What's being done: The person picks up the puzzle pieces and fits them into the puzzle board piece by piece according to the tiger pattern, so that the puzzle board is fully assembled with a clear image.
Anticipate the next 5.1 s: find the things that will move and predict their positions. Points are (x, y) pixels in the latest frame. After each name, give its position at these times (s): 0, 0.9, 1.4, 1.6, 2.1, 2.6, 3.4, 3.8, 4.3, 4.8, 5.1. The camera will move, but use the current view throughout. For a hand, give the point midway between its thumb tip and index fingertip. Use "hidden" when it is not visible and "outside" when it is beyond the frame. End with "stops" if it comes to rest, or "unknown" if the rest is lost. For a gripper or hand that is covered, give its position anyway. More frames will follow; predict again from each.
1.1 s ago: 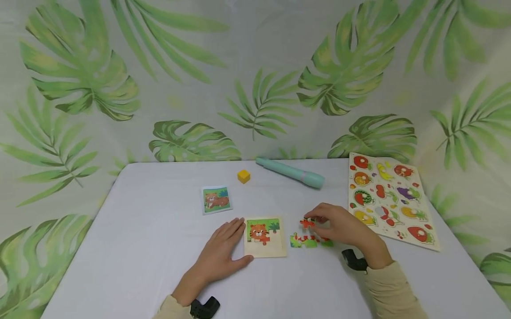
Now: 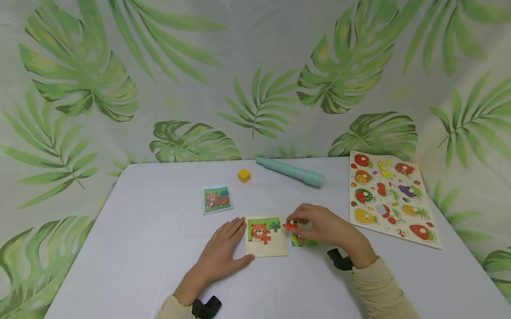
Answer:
red tiger-body puzzle piece: (291, 227) (279, 233) stops
right hand: (294, 227) (283, 233) (280, 234) (280, 234) (279, 235) (278, 236) (279, 234) (282, 233) (289, 234) (295, 236) (298, 237)

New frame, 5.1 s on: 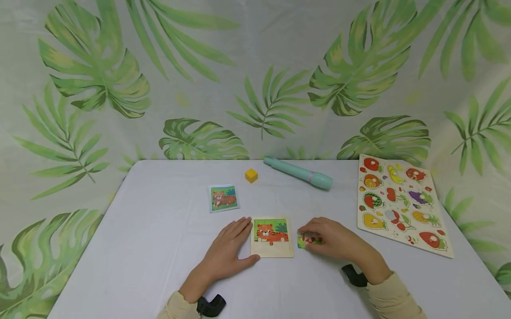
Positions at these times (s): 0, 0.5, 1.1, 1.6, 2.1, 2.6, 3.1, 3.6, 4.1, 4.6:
green and white corner puzzle piece: (303, 241) (304, 241) (304, 241) (303, 241) (303, 241) (300, 240) (295, 238) (290, 238) (284, 239) (277, 240)
right hand: (305, 239) (307, 241) (306, 240) (306, 240) (305, 241) (303, 240) (299, 237) (293, 237) (287, 238) (281, 239)

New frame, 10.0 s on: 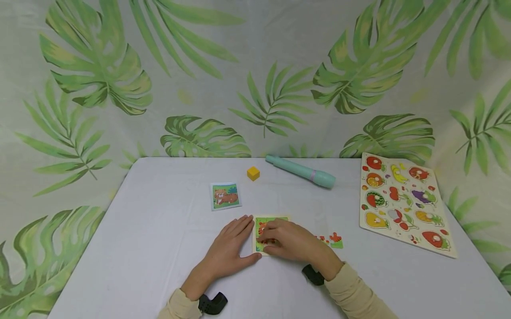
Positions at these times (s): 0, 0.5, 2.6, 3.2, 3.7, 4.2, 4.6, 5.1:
right hand: (265, 245) (268, 245) (311, 240) (319, 239) stops

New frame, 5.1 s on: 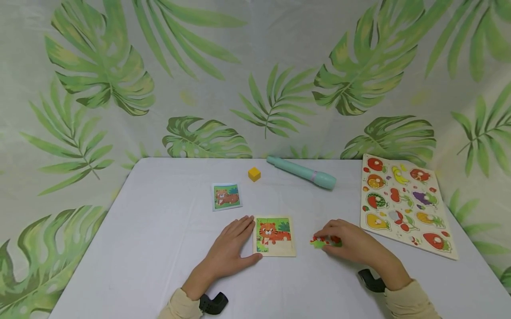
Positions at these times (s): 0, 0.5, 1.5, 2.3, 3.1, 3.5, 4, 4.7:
green and red edge puzzle piece: (319, 243) (318, 243) (316, 241) (309, 237) (297, 236) (291, 237) (285, 239) (277, 244)
right hand: (321, 241) (321, 242) (319, 240) (313, 237) (301, 236) (296, 236) (289, 239) (281, 243)

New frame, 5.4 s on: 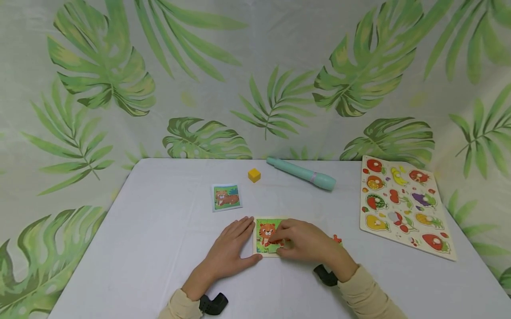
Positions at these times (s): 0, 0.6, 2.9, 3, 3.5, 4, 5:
right hand: (278, 246) (278, 246) (278, 245) (279, 244) (285, 242) (295, 241) (315, 235)

